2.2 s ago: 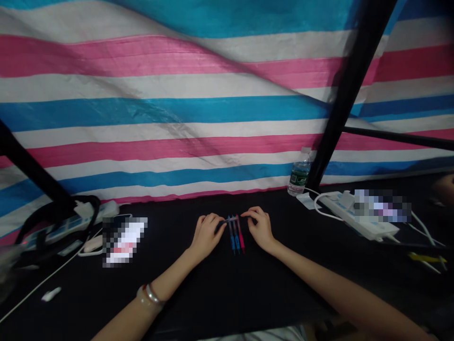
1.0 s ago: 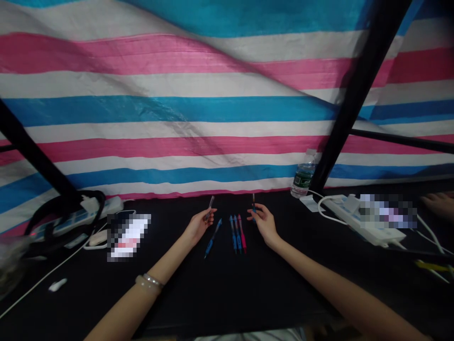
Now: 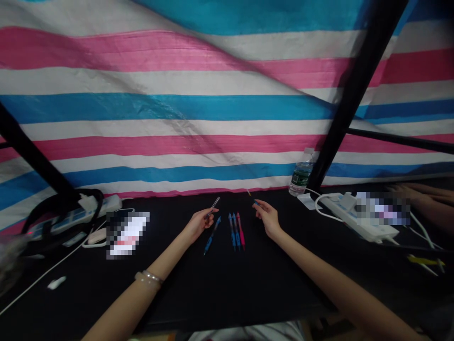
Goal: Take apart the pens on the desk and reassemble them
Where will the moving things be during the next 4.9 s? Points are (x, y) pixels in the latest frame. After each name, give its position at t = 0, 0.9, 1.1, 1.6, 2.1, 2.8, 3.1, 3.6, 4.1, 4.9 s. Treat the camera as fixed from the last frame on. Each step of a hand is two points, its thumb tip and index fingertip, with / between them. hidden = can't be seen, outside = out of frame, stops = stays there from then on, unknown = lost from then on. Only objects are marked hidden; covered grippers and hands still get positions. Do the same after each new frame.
blue retractable pen: (214, 207) (229, 211) (229, 212) (229, 216) stops
left hand: (213, 208)/(218, 211) (224, 220)/(226, 216) stops
right hand: (255, 204)/(255, 201) (252, 206)/(249, 206) (251, 207)/(248, 207) (247, 214)/(243, 212) (246, 217)/(245, 215) (245, 209)/(247, 221) (247, 210)/(247, 217) (246, 208)/(251, 224) (246, 209)/(250, 221) (245, 208)/(254, 222)

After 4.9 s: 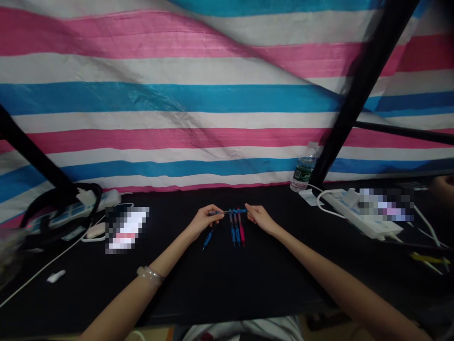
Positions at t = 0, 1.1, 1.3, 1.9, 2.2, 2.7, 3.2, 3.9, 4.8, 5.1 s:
blue retractable pen: (228, 211) (229, 208) (228, 211) (220, 214) (217, 213) (221, 216) (224, 218) (223, 216) (223, 218) (231, 220)
left hand: (224, 215)/(223, 214) (223, 210)/(223, 212) (221, 207)/(223, 209) (219, 206)/(213, 199) (217, 205)/(210, 195) (221, 207)/(214, 197) (222, 208)/(216, 198) (220, 206)/(212, 196) (220, 207)/(212, 197) (223, 217)/(214, 195)
right hand: (245, 204)/(254, 217) (242, 215)/(250, 221) (240, 221)/(247, 226) (243, 217)/(246, 222) (248, 206)/(250, 216) (248, 205)/(250, 215) (248, 207)/(250, 216) (245, 210)/(250, 219) (230, 235)/(237, 238) (234, 229)/(242, 235)

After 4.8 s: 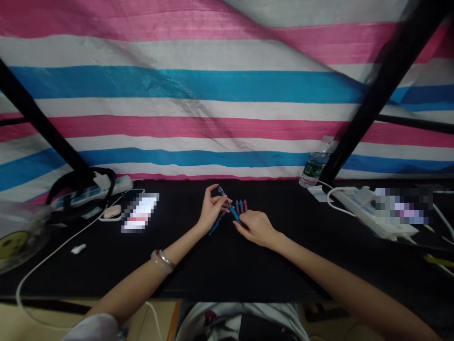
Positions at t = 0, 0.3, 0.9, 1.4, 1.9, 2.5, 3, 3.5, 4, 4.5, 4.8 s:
blue retractable pen: (230, 207) (237, 210) (237, 214) (233, 215) stops
left hand: (227, 196)/(220, 186) (229, 207)/(222, 184) (231, 212)/(237, 208) (230, 215)/(236, 215) (231, 217)/(237, 217) (232, 217)/(239, 215) (232, 217)/(239, 215) (232, 211)/(236, 206) (231, 206)/(228, 210) (237, 214)/(230, 219) (236, 214)/(231, 219)
right hand: (236, 223)/(243, 226) (240, 218)/(248, 225) (237, 223)/(244, 228) (242, 213)/(245, 217) (249, 207)/(247, 201) (247, 208)/(244, 202) stops

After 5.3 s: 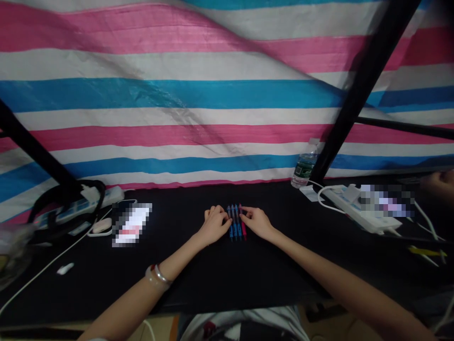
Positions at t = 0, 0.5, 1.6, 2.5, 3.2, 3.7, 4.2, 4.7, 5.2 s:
left hand: (232, 219)/(228, 225) (224, 214)/(221, 213) (228, 216)/(233, 212) (228, 211)/(226, 212) (228, 211)/(225, 216) (230, 214)/(227, 213) (227, 212)/(226, 213) (228, 212)/(227, 214) (230, 214)/(230, 213)
right hand: (242, 216)/(239, 208) (243, 214)/(241, 207) (249, 204)/(244, 197) (250, 200)/(254, 216) (249, 202)/(254, 216) (247, 204)/(247, 209) (244, 207)/(242, 207) (245, 208)/(236, 203) (240, 213)/(233, 207)

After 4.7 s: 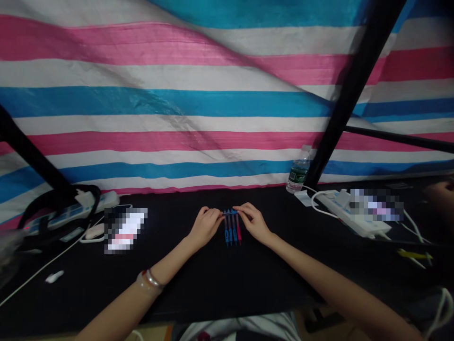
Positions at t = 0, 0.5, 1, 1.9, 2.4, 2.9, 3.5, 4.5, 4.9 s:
blue retractable pen: (226, 213) (228, 215) (228, 219) (229, 211) (213, 209) (213, 209) (213, 209) (224, 216) (224, 216)
left hand: (223, 217)/(223, 219) (225, 219)/(226, 218) (229, 223)/(226, 220) (224, 216)/(225, 214) (215, 206)/(216, 206) (215, 205)/(216, 205) (215, 206)/(217, 205) (224, 220)/(225, 215) (223, 219)/(224, 215)
right hand: (241, 212)/(232, 208) (236, 218)/(228, 212) (238, 218)/(232, 217) (245, 212)/(238, 210) (246, 208)/(250, 199) (247, 207)/(256, 192) (249, 207)/(258, 190) (241, 219)/(234, 210) (238, 218)/(233, 216)

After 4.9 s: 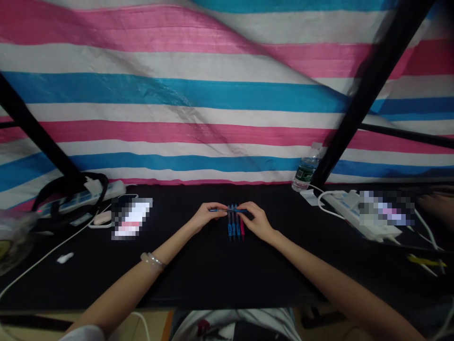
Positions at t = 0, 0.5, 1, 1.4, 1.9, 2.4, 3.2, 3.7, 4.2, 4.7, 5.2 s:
left hand: (227, 213)/(228, 208) (228, 214)/(228, 209) (227, 211)/(226, 207) (225, 209)/(226, 206) (225, 208)/(225, 205) (225, 209)/(225, 206) (224, 207)/(224, 204) (218, 198)/(220, 204) (223, 200)/(223, 207) (223, 200)/(225, 205) (220, 199)/(212, 190)
right hand: (241, 213)/(237, 210) (241, 211)/(237, 211) (244, 206)/(249, 220) (249, 204)/(251, 213) (247, 205)/(250, 214) (248, 204)/(250, 217) (245, 207)/(246, 215) (244, 208)/(250, 224) (236, 221)/(242, 222) (238, 215)/(239, 218) (248, 204)/(246, 205)

